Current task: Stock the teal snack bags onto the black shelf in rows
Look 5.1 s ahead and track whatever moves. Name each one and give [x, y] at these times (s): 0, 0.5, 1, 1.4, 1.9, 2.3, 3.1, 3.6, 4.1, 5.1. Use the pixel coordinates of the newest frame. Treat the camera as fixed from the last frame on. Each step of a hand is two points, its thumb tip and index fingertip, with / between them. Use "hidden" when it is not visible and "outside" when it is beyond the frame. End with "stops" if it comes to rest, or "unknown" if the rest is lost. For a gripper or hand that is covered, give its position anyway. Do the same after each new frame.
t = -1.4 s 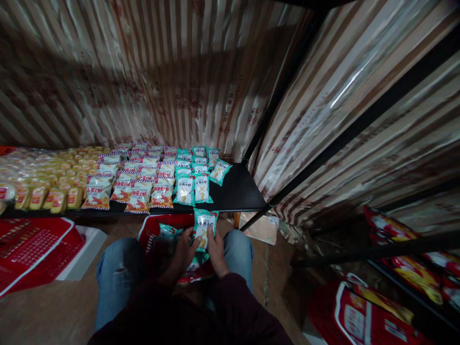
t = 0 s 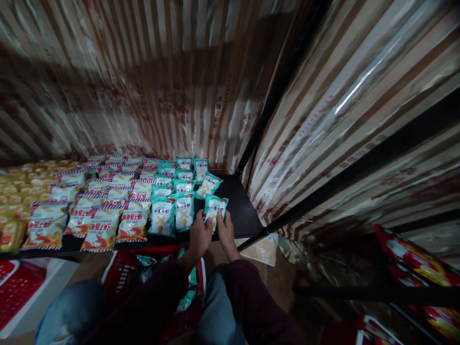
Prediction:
teal snack bag: [214, 212] [216, 205] [225, 206] [233, 204] stops
left hand: [208, 218]/[204, 211] [210, 217]/[206, 207] [220, 223]/[217, 208] [215, 212]/[217, 205] [206, 204]/[205, 192] [210, 207]/[209, 196] [207, 202]/[205, 191] [206, 200]/[204, 190] [206, 198]/[206, 189] [210, 201]/[209, 190]
right hand: [220, 212]/[218, 210] [220, 209]/[220, 206] [230, 209]/[236, 200] [213, 205]/[211, 197] [214, 192]/[214, 189] [214, 191]/[215, 188] [217, 188]/[218, 185] [210, 186]/[211, 181] [205, 185]/[208, 178] [209, 186]/[213, 177]

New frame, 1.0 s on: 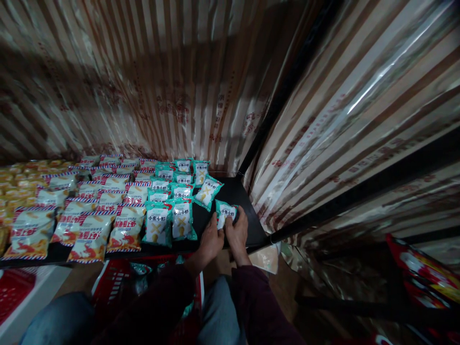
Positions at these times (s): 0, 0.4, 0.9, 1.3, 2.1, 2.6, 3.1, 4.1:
teal snack bag: [208, 192] [208, 192] [209, 190] [209, 189] [209, 188] [205, 185] stops
left hand: [220, 231]/[217, 214] [214, 219]/[216, 211] [205, 210]/[205, 196] [210, 213]/[208, 201] [206, 207]/[204, 195] [205, 205]/[204, 193] [205, 203]/[205, 193] [210, 206]/[208, 194]
right hand: [231, 216]/[237, 206] [212, 211]/[210, 202] [213, 197]/[213, 193] [214, 195]/[215, 192] [217, 193]/[218, 189] [209, 190]/[211, 184] [204, 189]/[208, 182] [208, 190]/[213, 180]

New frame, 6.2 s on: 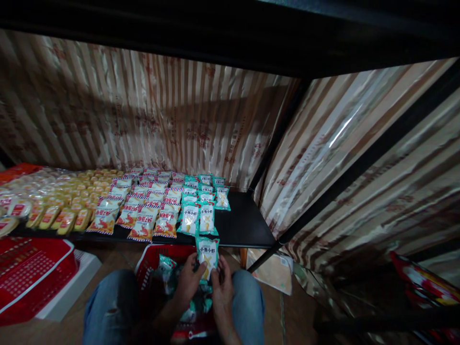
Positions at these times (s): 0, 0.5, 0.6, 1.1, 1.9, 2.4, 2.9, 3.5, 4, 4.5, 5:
teal snack bag: [207, 257] [200, 265] [199, 266] [194, 268] [208, 257] [225, 241] [231, 221] [227, 209] [224, 206] stops
left hand: [206, 261]/[201, 255] [199, 268]/[195, 261] [199, 269]/[196, 262] [191, 263]/[190, 266] [206, 257]/[201, 254] [220, 244]/[217, 236] [226, 240]/[225, 224] [227, 226]/[227, 216] [228, 221]/[226, 212] stops
right hand: [215, 268]/[219, 256] [206, 268]/[206, 258] [204, 267]/[203, 259] [203, 267]/[201, 262] [219, 263]/[219, 254] [234, 247]/[231, 241] [239, 225]/[237, 221] [234, 212]/[233, 209] [232, 209]/[230, 207] [236, 200]/[234, 199] [233, 197]/[227, 198]

